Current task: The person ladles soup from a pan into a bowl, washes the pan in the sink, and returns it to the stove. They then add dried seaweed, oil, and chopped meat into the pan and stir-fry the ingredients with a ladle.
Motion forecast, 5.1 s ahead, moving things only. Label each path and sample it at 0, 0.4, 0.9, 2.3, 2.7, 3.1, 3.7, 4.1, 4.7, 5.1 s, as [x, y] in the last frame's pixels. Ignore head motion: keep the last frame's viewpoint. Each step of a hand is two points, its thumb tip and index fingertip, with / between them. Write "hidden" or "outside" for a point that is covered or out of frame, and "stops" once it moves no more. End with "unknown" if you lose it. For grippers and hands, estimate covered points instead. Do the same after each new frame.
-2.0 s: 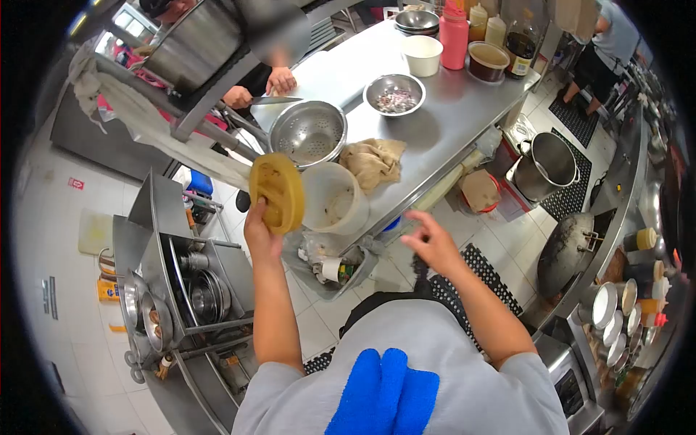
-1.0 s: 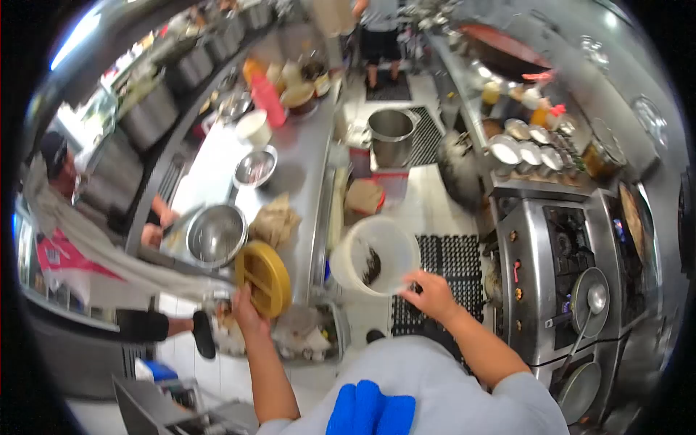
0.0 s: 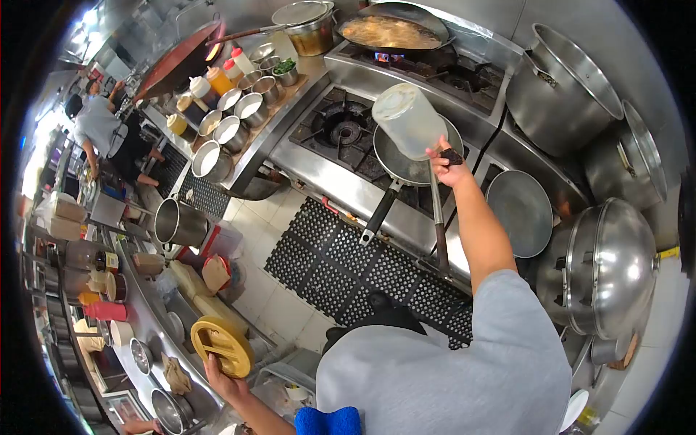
yellow plastic lid: [222, 346] [207, 346] [175, 364] [180, 417] [177, 423] [178, 399] [208, 355] hidden hidden hidden
translucent plastic tub: [410, 122] [414, 85] [178, 280] [173, 430] [173, 430] [166, 414] hidden hidden hidden hidden
piece of dried seaweed: [451, 158] [463, 132] hidden [175, 396] [180, 416] hidden hidden hidden hidden hidden
small steel bowl: [141, 356] [141, 356] [141, 356] [141, 356] [141, 356] [141, 356] [141, 356] [141, 356] [145, 359] [143, 298]
chopped meat and onion: [144, 357] [144, 357] [144, 357] [144, 357] [144, 357] [144, 357] [144, 357] [144, 357] [167, 324] [196, 286]
left hand: [210, 357]/[207, 344] [200, 357]/[202, 347] [171, 378]/[171, 371] [182, 433]/[181, 433] outside/[183, 434] [186, 411]/[187, 411] [227, 389]/[223, 388] [186, 378]/[188, 375] [152, 346]/[153, 341] [152, 309]/[157, 304]
right hand: [443, 136]/[437, 144] [455, 107]/[448, 115] [231, 273]/[230, 259] [167, 392]/[167, 388] [160, 406]/[161, 395] [167, 396]/[171, 380] [207, 353]/[211, 348] [224, 366]/[226, 358] [243, 249]/[252, 254] [440, 218]/[453, 223]

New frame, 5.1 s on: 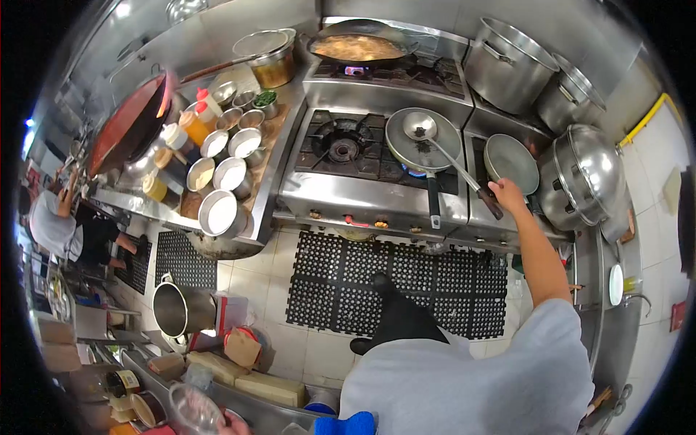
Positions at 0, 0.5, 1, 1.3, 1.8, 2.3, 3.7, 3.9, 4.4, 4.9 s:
small steel bowl: [196, 409] [326, 245] [364, 193] [353, 183] [339, 184] [317, 213] [317, 208] [323, 204] [348, 194] [346, 200]
long steel ladle: [450, 159] [459, 143] [462, 138] [456, 135] [458, 81] [413, 49] [424, 48] [447, 56] [476, 133] [470, 139]
chopped meat and onion: [282, 358] [337, 241] [372, 188] [358, 180] [344, 183] [322, 210] [323, 204] [331, 200] [355, 190] [353, 195]
left hand: [214, 416]/[216, 407] [333, 274]/[334, 269] [358, 220]/[361, 219] [344, 211]/[349, 210] [334, 213]/[341, 212] [320, 240]/[326, 239] [318, 235]/[326, 235] [324, 231]/[330, 232] [340, 219]/[346, 222] [340, 225]/[345, 228]
right hand: [490, 179]/[496, 181] [484, 193]/[481, 190] [489, 203]/[491, 184] [478, 202]/[481, 187] [475, 148]/[469, 145] [425, 74]/[425, 74] [441, 68]/[439, 71] [469, 85]/[466, 88] [502, 184]/[497, 180] [489, 193]/[491, 182]

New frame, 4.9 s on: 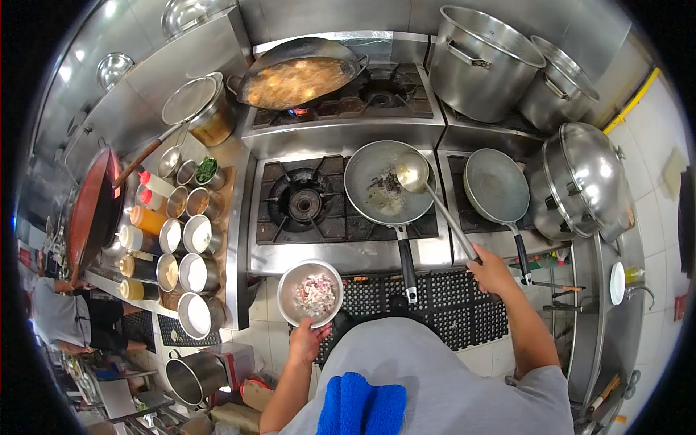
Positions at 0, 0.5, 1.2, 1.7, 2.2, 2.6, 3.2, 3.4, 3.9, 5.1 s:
small steel bowl: [310, 294] [312, 292] [315, 293] [323, 222] [388, 172] [398, 159] [406, 168] [408, 167] [384, 144] [344, 283]
long steel ladle: [442, 209] [433, 207] [417, 215] [445, 202] [455, 217] [466, 211] [471, 216] [471, 221] [472, 219] [425, 212]
chopped meat and onion: [315, 295] [316, 292] [318, 293] [322, 222] [384, 187] [390, 196] stops
left hand: [311, 318]/[318, 315] [313, 316]/[320, 313] [314, 318]/[321, 315] [316, 247]/[317, 239] [367, 186]/[366, 161] [377, 169]/[383, 147] [387, 167]/[391, 147] [392, 171]/[401, 152] [374, 160]/[361, 143] [338, 309]/[334, 296]
right hand: [469, 265]/[471, 244] [468, 262]/[469, 239] [457, 266]/[459, 245] [473, 271]/[475, 251] [475, 290]/[478, 270] [484, 286]/[488, 266] [489, 290]/[491, 272] [487, 294]/[490, 276] [490, 297]/[492, 278] [460, 264]/[455, 259]

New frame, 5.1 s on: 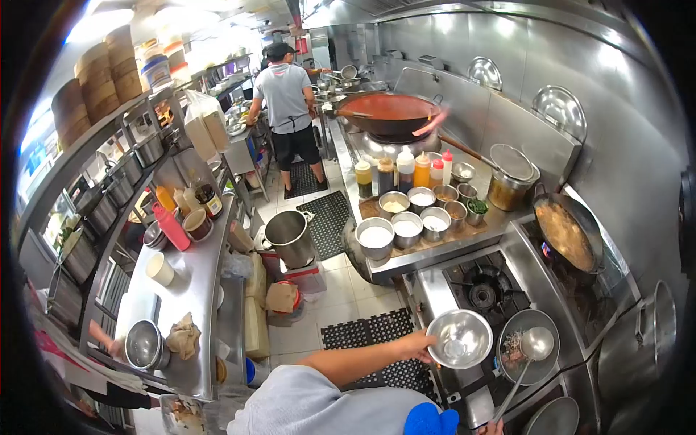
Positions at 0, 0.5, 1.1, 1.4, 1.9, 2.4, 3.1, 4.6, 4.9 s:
small steel bowl: [459, 338] [441, 371] outside hidden hidden hidden hidden hidden hidden
long steel ladle: [519, 381] [516, 381] [513, 389] [513, 389] [513, 389] [515, 384] [517, 380] [534, 378] [512, 375]
left hand: [440, 340]/[443, 336] [422, 367]/[431, 363] outside outside [460, 396]/[461, 392] [433, 387]/[433, 390] [446, 387]/[445, 392] [453, 387]/[451, 398] [452, 386]/[450, 398]
right hand: [490, 422]/[491, 418] [501, 413]/[501, 413] outside unknown

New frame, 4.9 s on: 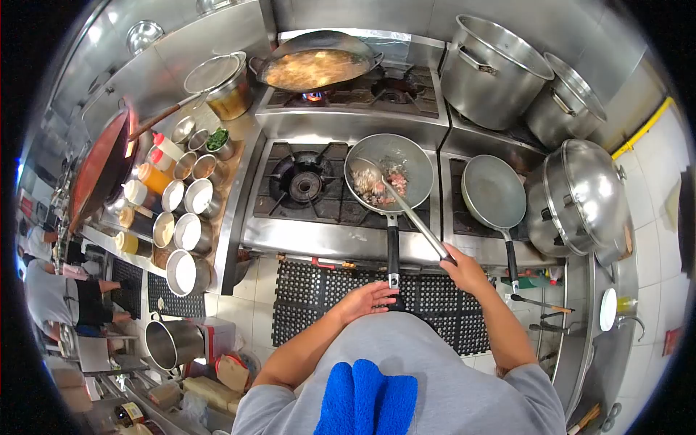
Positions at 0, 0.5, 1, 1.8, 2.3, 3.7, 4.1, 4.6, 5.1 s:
long steel ladle: [407, 209] [432, 206] [423, 214] [425, 192] [434, 192] [434, 198] [417, 230] [412, 199] [444, 194]
right hand: [444, 263]/[448, 242] [461, 270]/[466, 250] [459, 284]/[461, 263] [448, 255]/[453, 237] [457, 253]/[463, 233] [453, 262]/[460, 241] [467, 290]/[468, 269] [442, 251]/[444, 229] [483, 252]/[484, 228]

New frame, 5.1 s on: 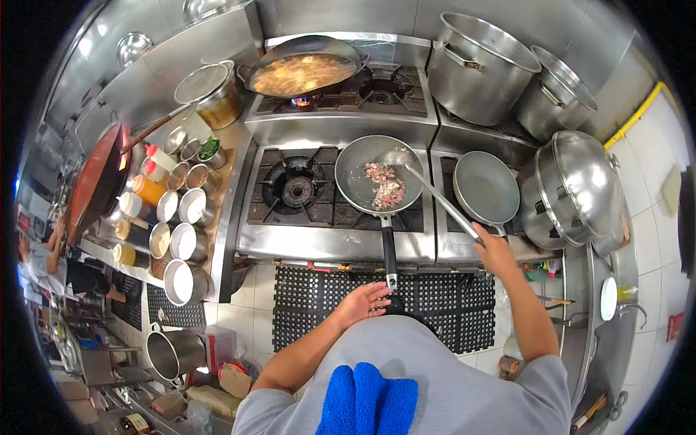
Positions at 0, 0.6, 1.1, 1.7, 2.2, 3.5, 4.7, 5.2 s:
long steel ladle: [435, 192] [417, 235] [421, 194] [413, 222] [408, 215] [409, 225] [433, 217] [429, 203]
right hand: [477, 248]/[477, 225] [462, 296]/[460, 276] [443, 252]/[450, 233] [448, 282]/[448, 266] [432, 252]/[427, 248] [442, 264]/[438, 257] [457, 260]/[454, 253] [449, 249]/[455, 235]

